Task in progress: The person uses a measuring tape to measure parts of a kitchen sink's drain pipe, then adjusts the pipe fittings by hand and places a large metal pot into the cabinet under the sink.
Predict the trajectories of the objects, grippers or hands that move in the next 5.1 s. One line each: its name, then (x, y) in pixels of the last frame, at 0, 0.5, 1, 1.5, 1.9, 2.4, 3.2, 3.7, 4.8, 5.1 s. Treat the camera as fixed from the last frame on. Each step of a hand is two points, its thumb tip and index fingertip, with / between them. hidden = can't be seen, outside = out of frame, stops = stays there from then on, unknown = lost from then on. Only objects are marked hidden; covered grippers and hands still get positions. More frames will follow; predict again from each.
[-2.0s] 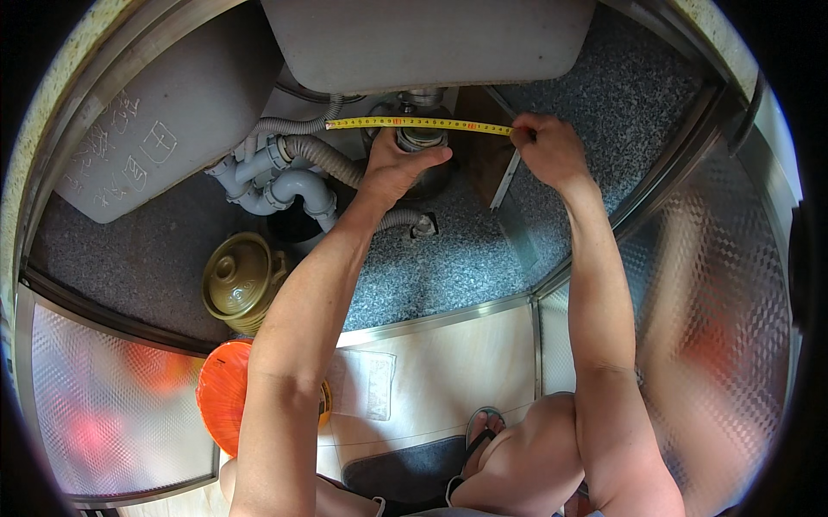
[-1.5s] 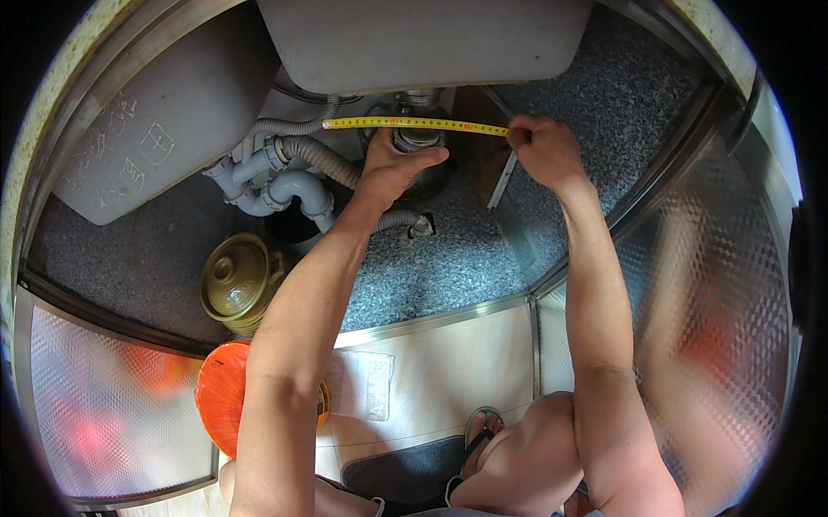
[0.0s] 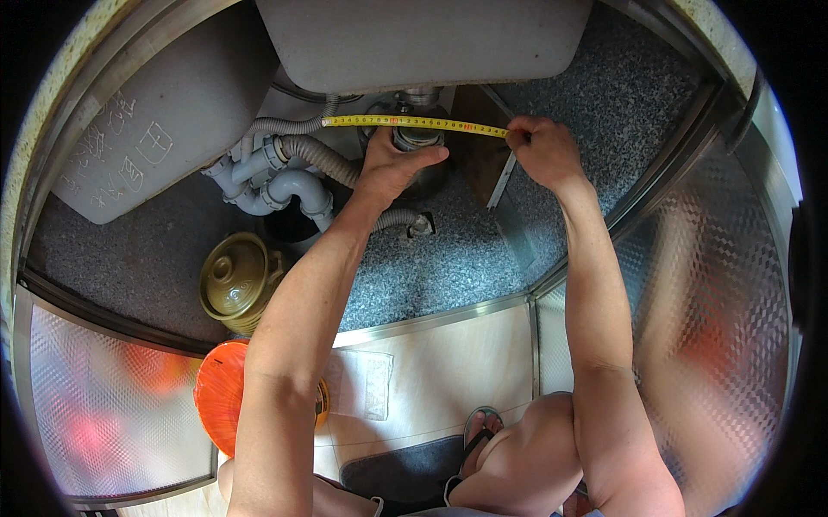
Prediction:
yellow tape measure with orange case: (433, 123) (430, 113) (425, 116) (465, 199) (456, 249) (440, 262) stops
left hand: (448, 152)/(423, 125) (447, 150)/(419, 117) (452, 141)/(424, 114) (443, 126)/(417, 106) (437, 115)/(409, 96) (445, 114)/(418, 96) (443, 118)/(417, 98) (442, 113)/(422, 96) (434, 110)/(411, 96) (437, 111)/(415, 104)
right hand: (518, 135)/(511, 134) (514, 130)/(509, 127) (494, 145)/(490, 145) (495, 220)/(486, 222) (485, 260)/(487, 258) (467, 261)/(466, 256) (461, 255)/(472, 235) (415, 123)/(431, 110) (411, 124)/(422, 115) (410, 133)/(417, 120)

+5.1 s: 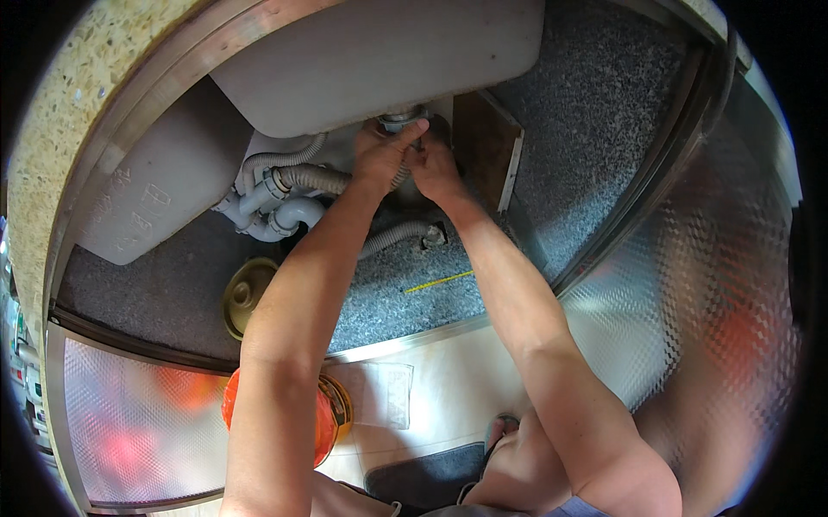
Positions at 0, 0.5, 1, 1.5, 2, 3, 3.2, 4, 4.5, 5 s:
beige corrugated drain hose with gray coupling nut: (333, 181) (328, 183) (331, 182) (332, 180) (329, 183) (337, 181) (346, 185) (338, 185) (347, 181) (355, 184)
left hand: (422, 125)/(403, 119) (421, 125)/(399, 110) (425, 138)/(407, 119) (426, 135)/(402, 112) (421, 124)/(402, 109) (434, 126)/(391, 114) (433, 126)/(381, 116) (422, 132)/(383, 115) (419, 154)/(406, 135) (426, 176)/(424, 148)

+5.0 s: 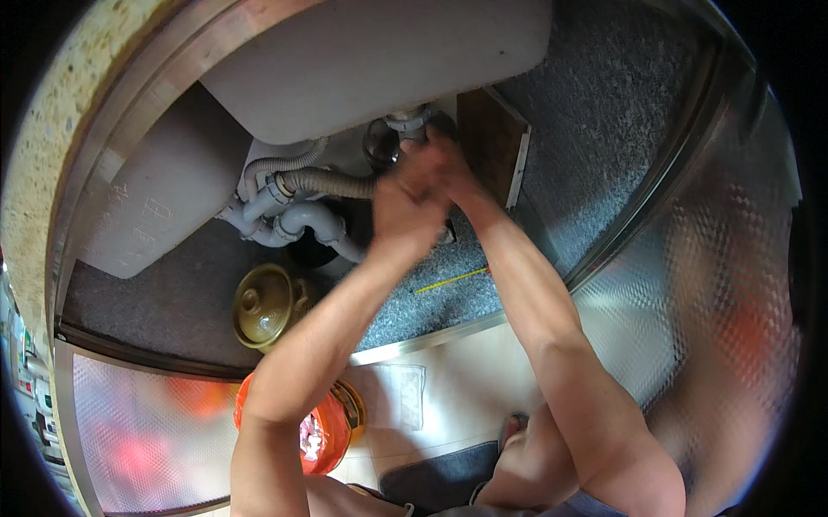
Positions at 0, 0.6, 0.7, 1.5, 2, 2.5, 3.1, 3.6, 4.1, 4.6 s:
beige corrugated drain hose with gray coupling nut: (353, 187) (374, 187) (374, 186) (378, 185) (350, 186) (350, 185) (361, 191) (339, 185) (357, 185) (346, 189)
left hand: (426, 177)/(421, 148) (404, 127)/(383, 107) (416, 126)/(390, 110) (417, 120)/(387, 115) (428, 129)/(385, 123) (422, 122)/(385, 116) (417, 130)/(391, 124) (435, 122)/(410, 121) (431, 117)/(399, 119) (417, 115)/(393, 118)
right hand: (411, 152)/(414, 141) (390, 144)/(402, 141) (392, 144)/(402, 137) (393, 144)/(398, 130) (402, 145)/(407, 134) (397, 142)/(405, 129) (387, 147)/(393, 129) (393, 147)/(398, 129) (404, 146)/(410, 123) (401, 148)/(405, 134)

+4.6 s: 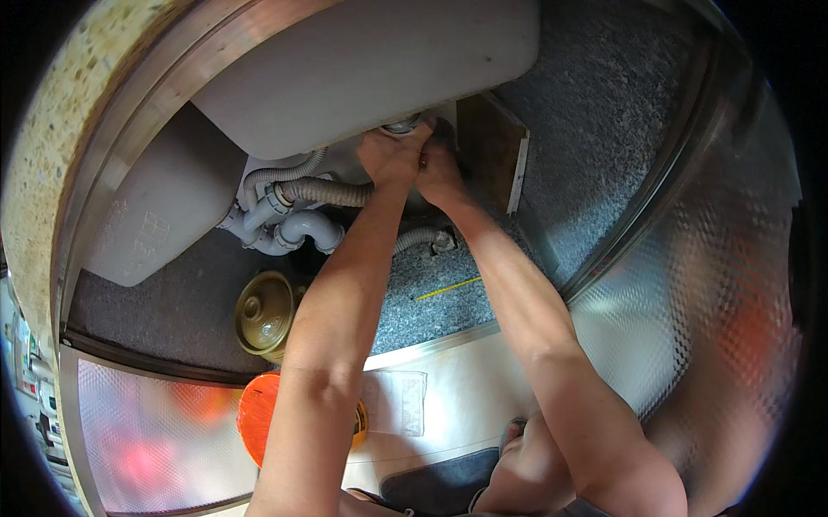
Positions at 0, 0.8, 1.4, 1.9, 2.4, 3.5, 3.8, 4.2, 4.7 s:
yellow tape measure with orange case: (455, 286) (455, 286) (455, 286) (455, 286) (455, 286) (455, 286) (455, 286) (469, 281) (349, 237)
beige corrugated drain hose with gray coupling nut: (353, 195) (374, 202) (386, 196) (373, 200) (371, 204) (353, 204) (368, 201) stops
left hand: (423, 122)/(400, 125) (410, 122)/(381, 109) (415, 127)/(390, 123) (390, 122)/(385, 116) (357, 167)/(349, 148) (336, 381)/(341, 366) (351, 386)/(354, 367) (360, 390)/(364, 373) (332, 255)/(339, 255)
right hand: (408, 154)/(412, 140) (379, 117)/(404, 74) (400, 123)/(412, 102) (383, 135)/(392, 105) (373, 131)/(411, 87) (379, 124)/(412, 89) (399, 138)/(421, 96) (500, 285)/(498, 262) (423, 232)/(423, 224)

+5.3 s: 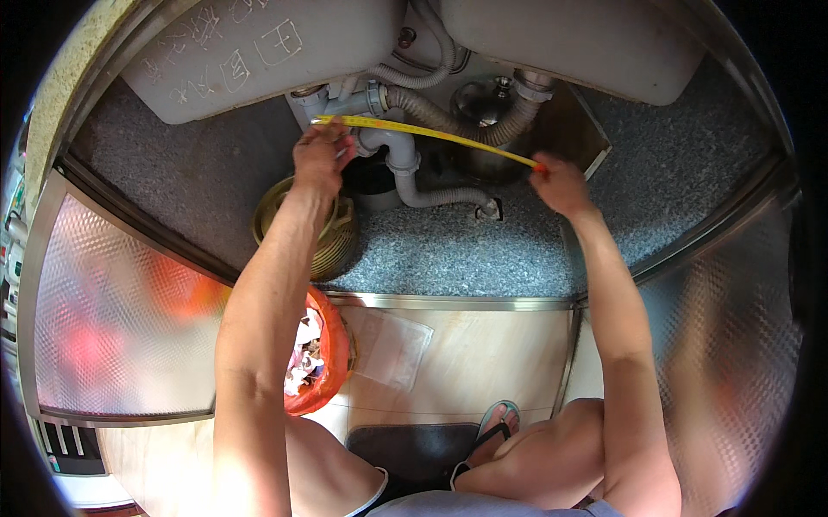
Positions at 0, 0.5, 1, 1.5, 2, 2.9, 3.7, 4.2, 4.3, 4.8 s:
yellow tape measure with orange case: (446, 136) (487, 127) (497, 121) (501, 119) (504, 116) (495, 113) (505, 115) (497, 120) (490, 118) (444, 105)
left hand: (341, 121)/(343, 122) (383, 110)/(382, 114) (393, 106)/(392, 110) (397, 103)/(400, 109) (397, 103)/(402, 109) (400, 100)/(405, 107) (405, 99)/(412, 109) stops
right hand: (536, 174)/(535, 163) (588, 177)/(587, 176) (601, 173)/(602, 174) (607, 174)/(608, 174) (607, 177)/(606, 177) (616, 168)/(617, 171) (619, 169)/(620, 172) (601, 175)/(602, 178) (588, 162)/(590, 166) (502, 120)/(509, 128)

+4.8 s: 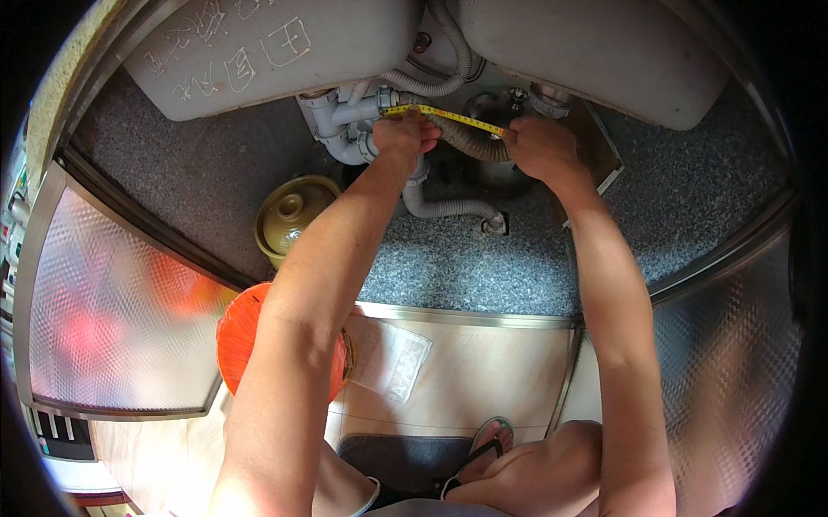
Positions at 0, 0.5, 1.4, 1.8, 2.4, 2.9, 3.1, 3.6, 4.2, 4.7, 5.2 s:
yellow tape measure with orange case: (457, 118) (452, 123) (450, 136) (449, 136) (429, 125) (473, 154) (475, 156) (483, 156) stops
left hand: (414, 107)/(422, 117) (415, 107)/(421, 119) (415, 109)/(428, 126) (415, 111)/(428, 125) (463, 152)/(454, 148) (466, 148)/(455, 145) stops
right hand: (513, 134)/(520, 142) (501, 148)/(504, 152) (475, 157)/(484, 170) (475, 157)/(487, 167) (477, 157)/(487, 166) (483, 163)/(492, 170) (494, 170)/(503, 178) (528, 184)/(537, 190) (536, 182)/(545, 190) stops

